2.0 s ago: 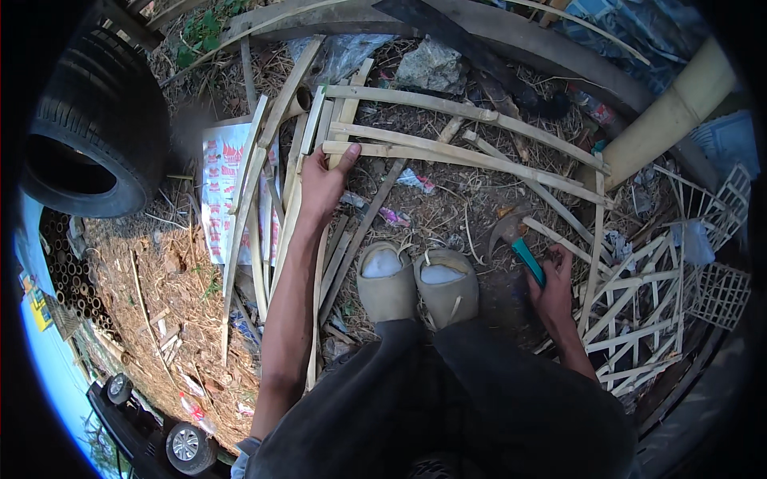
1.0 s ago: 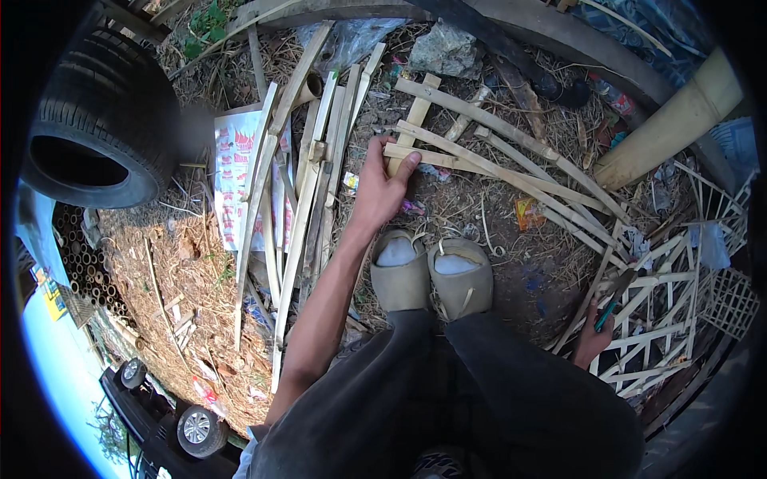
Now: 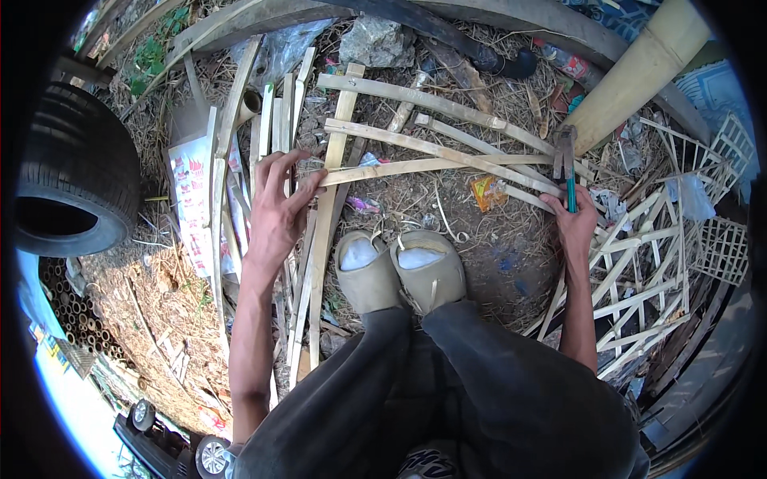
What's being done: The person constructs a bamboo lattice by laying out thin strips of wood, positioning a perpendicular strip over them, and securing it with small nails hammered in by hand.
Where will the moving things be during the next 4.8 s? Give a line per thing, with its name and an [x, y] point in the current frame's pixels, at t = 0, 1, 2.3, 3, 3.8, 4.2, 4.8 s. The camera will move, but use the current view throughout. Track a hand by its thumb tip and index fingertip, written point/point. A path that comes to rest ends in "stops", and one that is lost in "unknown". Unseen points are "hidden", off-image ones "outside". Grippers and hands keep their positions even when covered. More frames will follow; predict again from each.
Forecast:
claw hammer with teal handle: [570, 192] [506, 195] [477, 167] [476, 168] [343, 153] [352, 149] [364, 141]
thin bamboo strip: [443, 163] [464, 205] [456, 186] [454, 181] [444, 183] [447, 174] [459, 179]
partly built bamboo lattice frame: [461, 157] [445, 152] stops
left hand: [306, 191]/[320, 170] [360, 182]/[376, 166] [344, 157]/[351, 163] [352, 152]/[357, 159] [349, 158]/[343, 157] [353, 158]/[349, 159] [353, 151]/[351, 151]
right hand: [542, 198]/[561, 191] [486, 225]/[502, 218] [466, 195]/[494, 189] [466, 192]/[490, 188] [352, 165]/[368, 148] [361, 164]/[364, 141] [365, 158]/[372, 138]

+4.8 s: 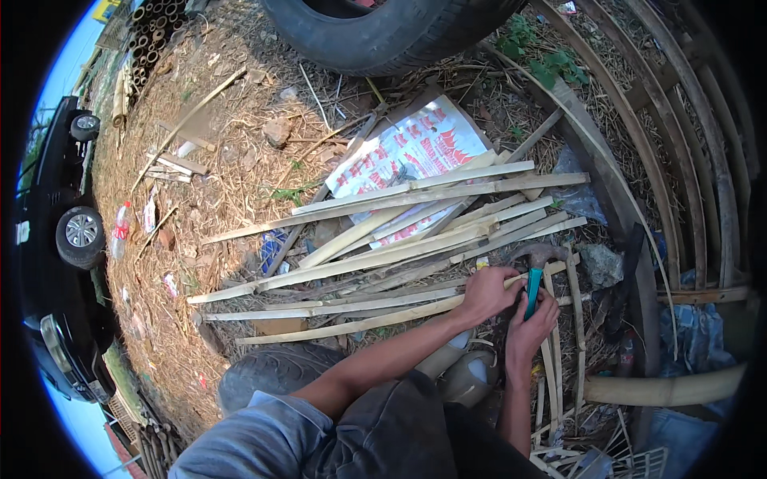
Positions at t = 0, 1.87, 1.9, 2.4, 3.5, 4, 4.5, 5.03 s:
claw hammer with teal handle: [533, 287] [524, 283] [524, 284] [522, 281] [544, 333] [548, 341] stops
thin bamboo strip: [548, 359] [551, 344] [550, 346] [540, 352] [541, 370] [539, 342] stops
left hand: [521, 283]/[513, 275] [516, 289]/[516, 283] [512, 288]/[512, 283] [505, 280]/[503, 275] [500, 265]/[500, 254] [512, 273]/[517, 268] [516, 278]/[522, 274] [515, 277]/[519, 265]
right hand: [524, 295]/[537, 291] [518, 293]/[533, 289] [519, 294]/[534, 289] [519, 291]/[533, 287] [526, 329]/[541, 335] stops

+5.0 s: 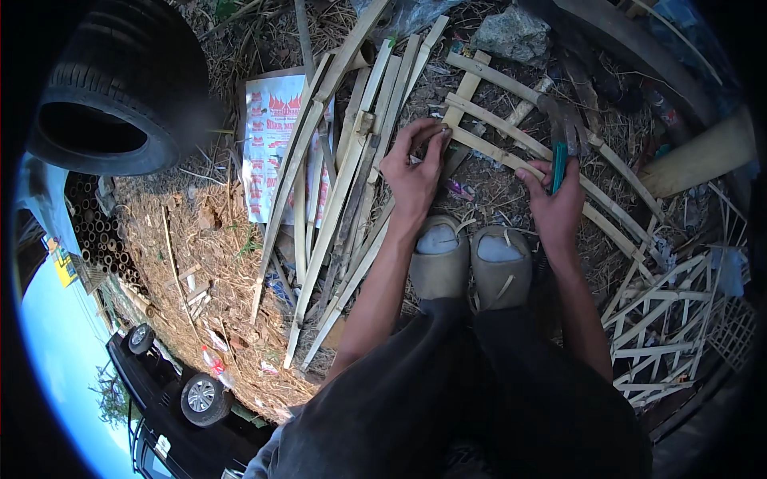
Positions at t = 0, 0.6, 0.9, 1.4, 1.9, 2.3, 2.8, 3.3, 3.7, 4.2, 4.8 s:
claw hammer with teal handle: [558, 164] [562, 163] [557, 164] [542, 162] [536, 168] [529, 166] stops
thin bamboo strip: [545, 180] [549, 179] [546, 181] [574, 209] [555, 185] [546, 181] [550, 186] [563, 192] [559, 191] stops
small nail: [445, 127] [449, 124] [444, 123] [441, 120] [445, 132] [431, 116] [440, 123] [444, 120] [446, 122] [447, 124] [451, 126]
left hand: [442, 135]/[432, 121] [443, 132]/[433, 120] [443, 129]/[429, 118] [446, 127]/[426, 117] [447, 137]/[427, 128] [430, 124]/[416, 108] [438, 129]/[434, 121] [439, 126]/[439, 119] stops

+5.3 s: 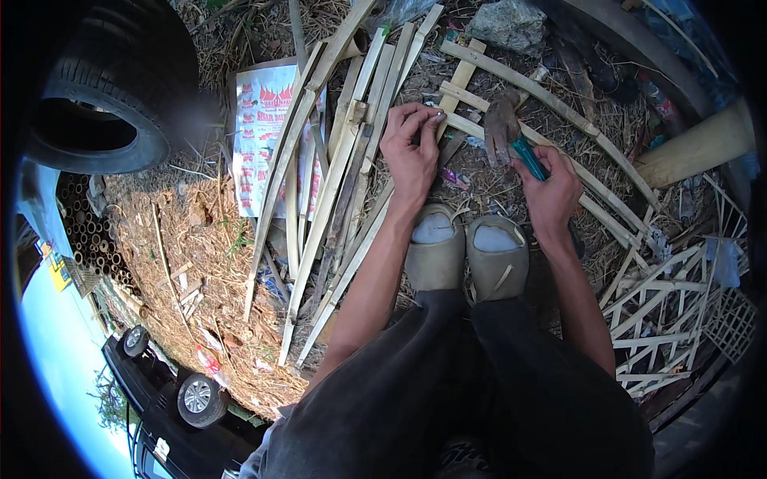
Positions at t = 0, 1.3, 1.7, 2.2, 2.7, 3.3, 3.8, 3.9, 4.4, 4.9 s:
claw hammer with teal handle: [527, 156] [522, 165] [519, 171] [526, 237] [538, 273] stops
thin bamboo strip: [551, 177] [560, 194] [562, 206] [545, 201] [548, 203] [537, 203] [546, 204] [537, 200] [546, 204] [551, 208]
small nail: [441, 114] [441, 126] [437, 134] [429, 136] [433, 140] [426, 150] [435, 148] [428, 148] [429, 143] [436, 142]
left hand: [435, 117]/[434, 111] [435, 129]/[434, 121] [427, 139]/[429, 131] [427, 140]/[430, 133] [425, 143]/[429, 136] [422, 155]/[424, 147] [425, 153]/[425, 143] [424, 153]/[424, 143] [426, 149]/[424, 141] [430, 147]/[430, 140]
right hand: [512, 160]/[535, 154] [512, 170]/[531, 163] [505, 179]/[527, 172] [515, 237]/[541, 235] [591, 243]/[600, 230] [591, 245]/[596, 231] [544, 227]/[560, 207] [517, 226]/[529, 204] [488, 180]/[490, 161] [497, 177]/[505, 158]

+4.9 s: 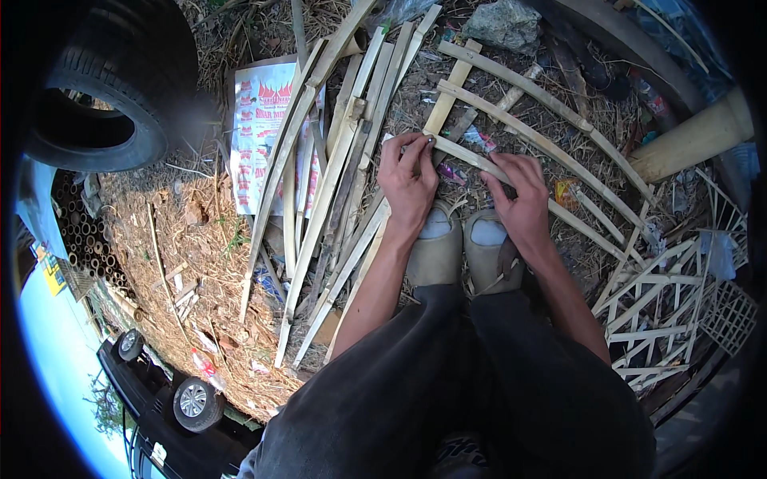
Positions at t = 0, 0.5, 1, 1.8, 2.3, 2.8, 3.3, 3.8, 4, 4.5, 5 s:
claw hammer with teal handle: [507, 256] [532, 262] [528, 249] [629, 256] [649, 307] [558, 186] [504, 171] [485, 165] [480, 151] [451, 188] [476, 167]
thin bamboo strip: [545, 201] [539, 196] [535, 197] [533, 194] [539, 195] [546, 196] [540, 198] [527, 191] [512, 175] [487, 158] [498, 170]
small nail: [431, 139] [436, 139] [435, 140] [440, 138] [443, 133] [437, 130] [440, 135] [436, 132] [441, 128] stops
right hand: [492, 172]/[500, 153] [526, 275]/[541, 265] [517, 257]/[536, 223] [614, 264]/[633, 248] [633, 294]/[657, 300] [535, 165]/[560, 166] [513, 150]/[531, 157] [511, 155]/[522, 148] [501, 152]/[510, 154] [478, 166]/[487, 158] [497, 158]/[509, 174]

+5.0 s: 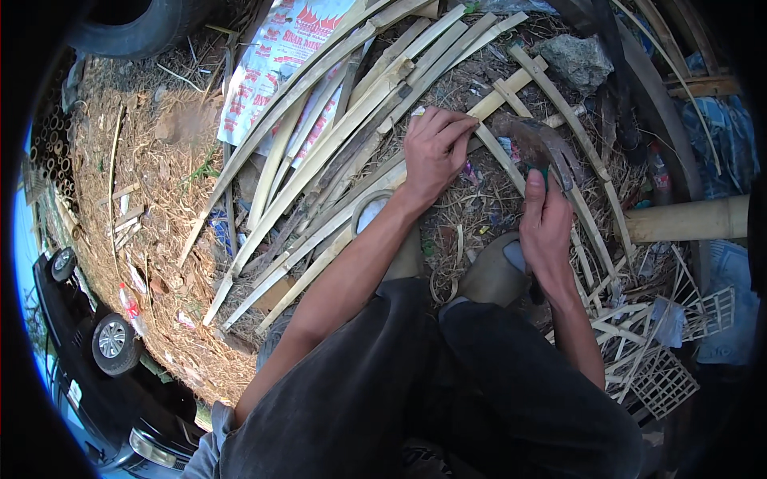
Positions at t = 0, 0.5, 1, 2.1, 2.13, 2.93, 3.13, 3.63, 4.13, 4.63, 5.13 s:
claw hammer with teal handle: [542, 172] [523, 158] [527, 159] [514, 170] [514, 170] [517, 174] [518, 174] [519, 174] [519, 174] [533, 192] [530, 191]
thin bamboo strip: [519, 183] [528, 200] [530, 203] [542, 226] [543, 227] [550, 232] [550, 232] [551, 231] [550, 230] [507, 172] [506, 172]
right hand: [529, 172]/[527, 191] [500, 153]/[521, 158] [502, 155]/[523, 159] [498, 171]/[513, 162] [497, 171]/[511, 161] [499, 173]/[513, 168] [498, 174]/[513, 168] [498, 175]/[514, 173] [498, 174]/[515, 170] [510, 182]/[523, 168] [513, 181]/[515, 170]

